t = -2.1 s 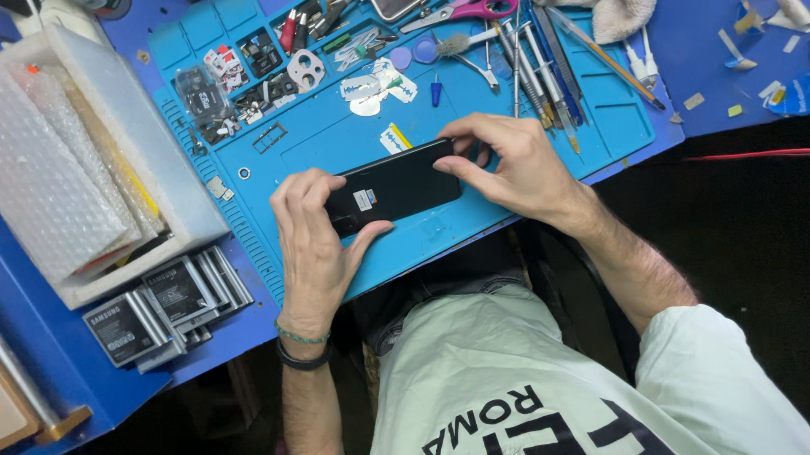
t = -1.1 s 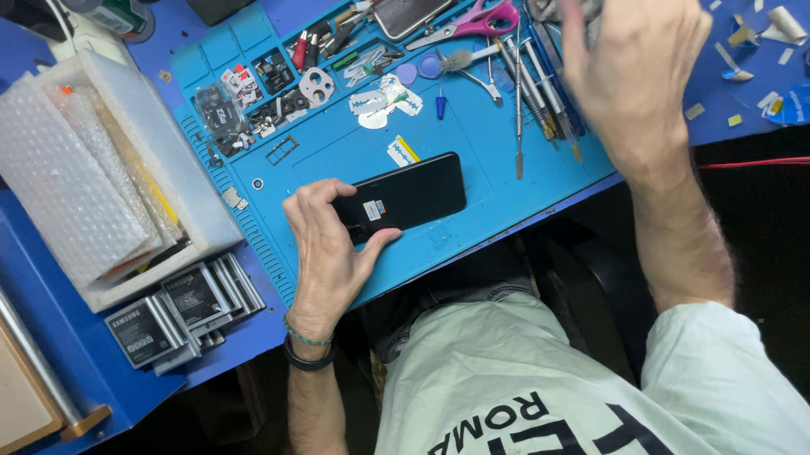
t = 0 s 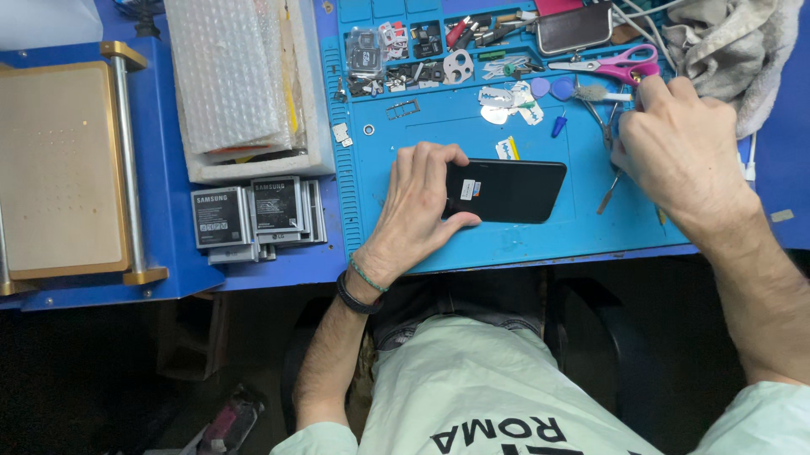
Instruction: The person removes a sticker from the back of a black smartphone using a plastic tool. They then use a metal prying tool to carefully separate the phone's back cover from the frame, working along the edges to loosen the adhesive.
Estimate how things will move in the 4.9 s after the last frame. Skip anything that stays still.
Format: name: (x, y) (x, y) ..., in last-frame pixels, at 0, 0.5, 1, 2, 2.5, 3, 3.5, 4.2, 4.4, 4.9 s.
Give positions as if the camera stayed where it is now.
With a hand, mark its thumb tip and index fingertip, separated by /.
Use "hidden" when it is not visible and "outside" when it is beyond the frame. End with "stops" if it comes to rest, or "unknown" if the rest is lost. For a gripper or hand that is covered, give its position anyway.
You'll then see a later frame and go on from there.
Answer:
thin blue plastic pry tool: hidden hidden hidden (609, 202) (580, 171) (554, 129) (544, 159) (494, 146) (481, 156) hidden
right hand: (637, 137)/(647, 141) (614, 138)/(645, 129) (639, 149)/(641, 148) (628, 194)/(649, 204) (583, 174)/(577, 157) (552, 118)/(557, 115) (525, 140)/(547, 124) (492, 144)/(473, 131) (482, 157)/(489, 149) (475, 159)/(470, 159)

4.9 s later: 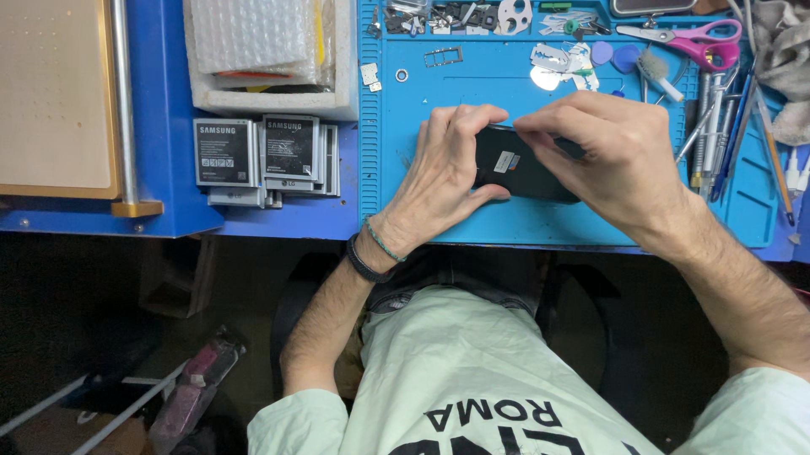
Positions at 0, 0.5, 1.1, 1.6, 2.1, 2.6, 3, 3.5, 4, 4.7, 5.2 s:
black smartphone: (529, 166) (525, 167) (519, 169) (519, 169) (519, 168) (531, 168) (533, 163) (513, 123) (481, 126) (497, 120) (499, 122)
thin blue plastic pry tool: hidden hidden hidden hidden hidden hidden (530, 102) (573, 59) (546, 81) (538, 85) hidden
left hand: (510, 198)/(498, 116) (508, 199)/(496, 110) (506, 199)/(493, 108) (507, 201)/(492, 97) (504, 197)/(490, 100) (507, 200)/(492, 89) (511, 203)/(495, 87) (429, 90)/(468, 51) (431, 36)/(500, 29) (484, 19)/(535, 23) (492, 23)/(531, 27)
right hand: (525, 126)/(521, 124) (519, 130)/(518, 125) (531, 131)/(534, 133) (550, 141)/(526, 130) (546, 135)/(514, 120) (512, 135)/(504, 95) (516, 159)/(530, 127) (528, 113)/(530, 93) (552, 96)/(549, 65) (536, 85)/(542, 94) (540, 78)/(539, 92)

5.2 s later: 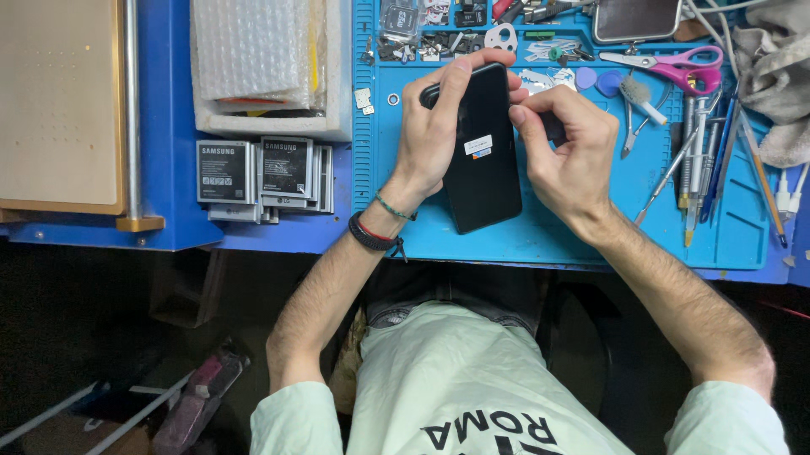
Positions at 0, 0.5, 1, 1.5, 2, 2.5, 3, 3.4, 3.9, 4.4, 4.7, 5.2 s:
black smartphone: (478, 148) (476, 151) (478, 152) (480, 152) (476, 155) (480, 155) (479, 161) stops
left hand: (467, 60)/(507, 61) (465, 64)/(504, 63) (465, 66)/(506, 65) (471, 68)/(508, 65) (470, 66)/(506, 68) (471, 65)/(505, 69) (470, 74)/(502, 70) (474, 74)/(510, 72) (470, 78)/(502, 76) stops
right hand: (521, 106)/(519, 119) (516, 99)/(516, 114) (514, 115)/(516, 126) (519, 103)/(518, 117) (516, 101)/(514, 114) (515, 106)/(515, 120) (510, 97)/(507, 112) (513, 118)/(507, 134) (511, 92)/(506, 109) (514, 132)/(518, 151) (513, 113)/(512, 130) (510, 117)/(511, 133)

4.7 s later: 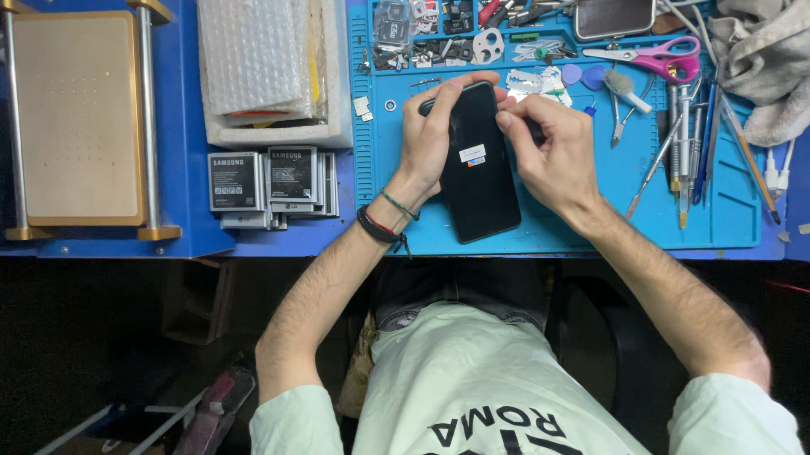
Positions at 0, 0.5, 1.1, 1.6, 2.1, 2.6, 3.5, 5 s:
black smartphone: (475, 162) (475, 163) (478, 164) (477, 162) (476, 162) (474, 161) (475, 165) (522, 195)
left hand: (461, 80)/(494, 79) (463, 81)/(493, 83) (469, 80)/(501, 85) (468, 79)/(499, 81) (465, 78)/(497, 82) (464, 80)/(496, 83) (469, 81)/(498, 85) (502, 231)/(495, 148)
right hand: (505, 113)/(504, 129) (501, 117)/(504, 132) (505, 95)/(503, 112) (516, 105)/(516, 128) (509, 133)/(512, 150) (504, 101)/(502, 121) (505, 94)/(502, 115) (540, 153)/(545, 151)

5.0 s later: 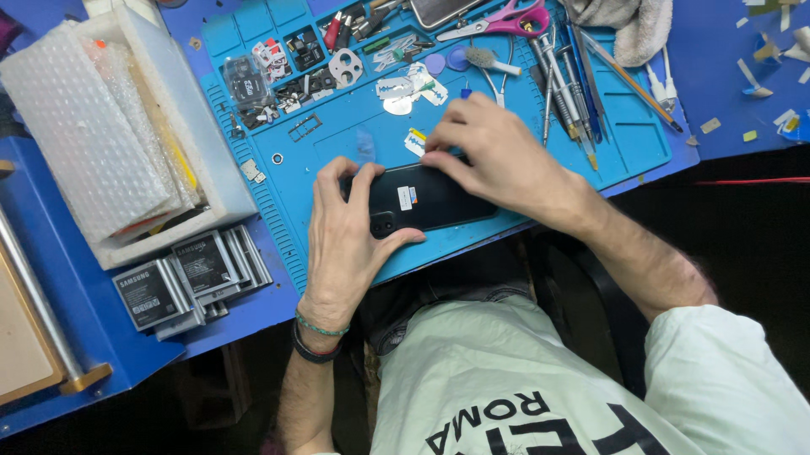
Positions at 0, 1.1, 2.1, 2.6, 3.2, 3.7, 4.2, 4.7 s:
metal prying tool: (548, 99) (548, 99) (546, 74) (573, 69) (452, 195) (476, 133) (486, 130) (545, 139)
left hand: (424, 239)/(380, 167) (428, 249)/(375, 171) (433, 246)/(385, 171) (430, 246)/(385, 172) (417, 119)/(431, 87) (438, 82)/(439, 65) (450, 68)/(434, 67) (524, 60)/(507, 66)
right hand: (426, 155)/(430, 151) (609, 72)/(628, 37) (537, 98)/(560, 106) (539, 89)/(560, 65) (470, 230)/(463, 224) (466, 130)/(454, 139) (481, 118)/(461, 128) (546, 136)/(516, 148)

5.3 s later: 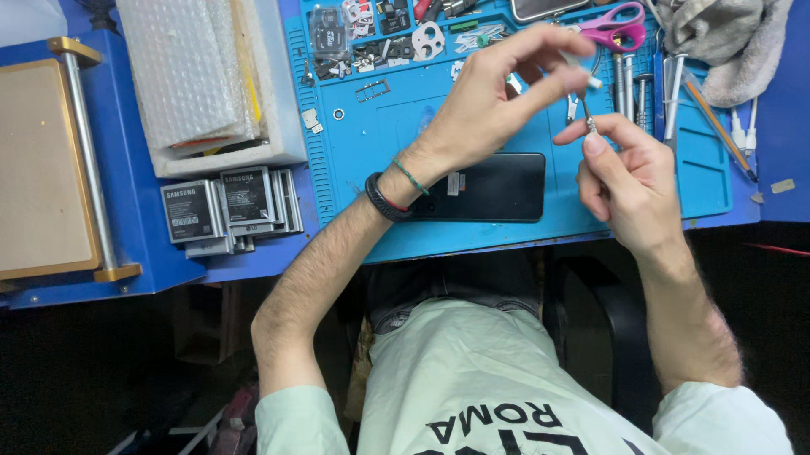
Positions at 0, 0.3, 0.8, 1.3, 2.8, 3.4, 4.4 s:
metal prying tool: (594, 139) (568, 132) (601, 88) (609, 67) (532, 163) (538, 147) (504, 91)
left hand: (584, 81)/(590, 60) (542, 62)/(538, 91) (469, 222)/(434, 135) (467, 229)/(424, 159) (461, 230)/(438, 152) (460, 231)/(439, 156) (467, 228)/(438, 172)
right hand: (587, 136)/(561, 140) (563, 130)/(537, 128) (601, 72)/(588, 83) (555, 90)/(577, 64) (495, 143)/(479, 142) (505, 135)/(487, 137) (460, 129)/(476, 120)

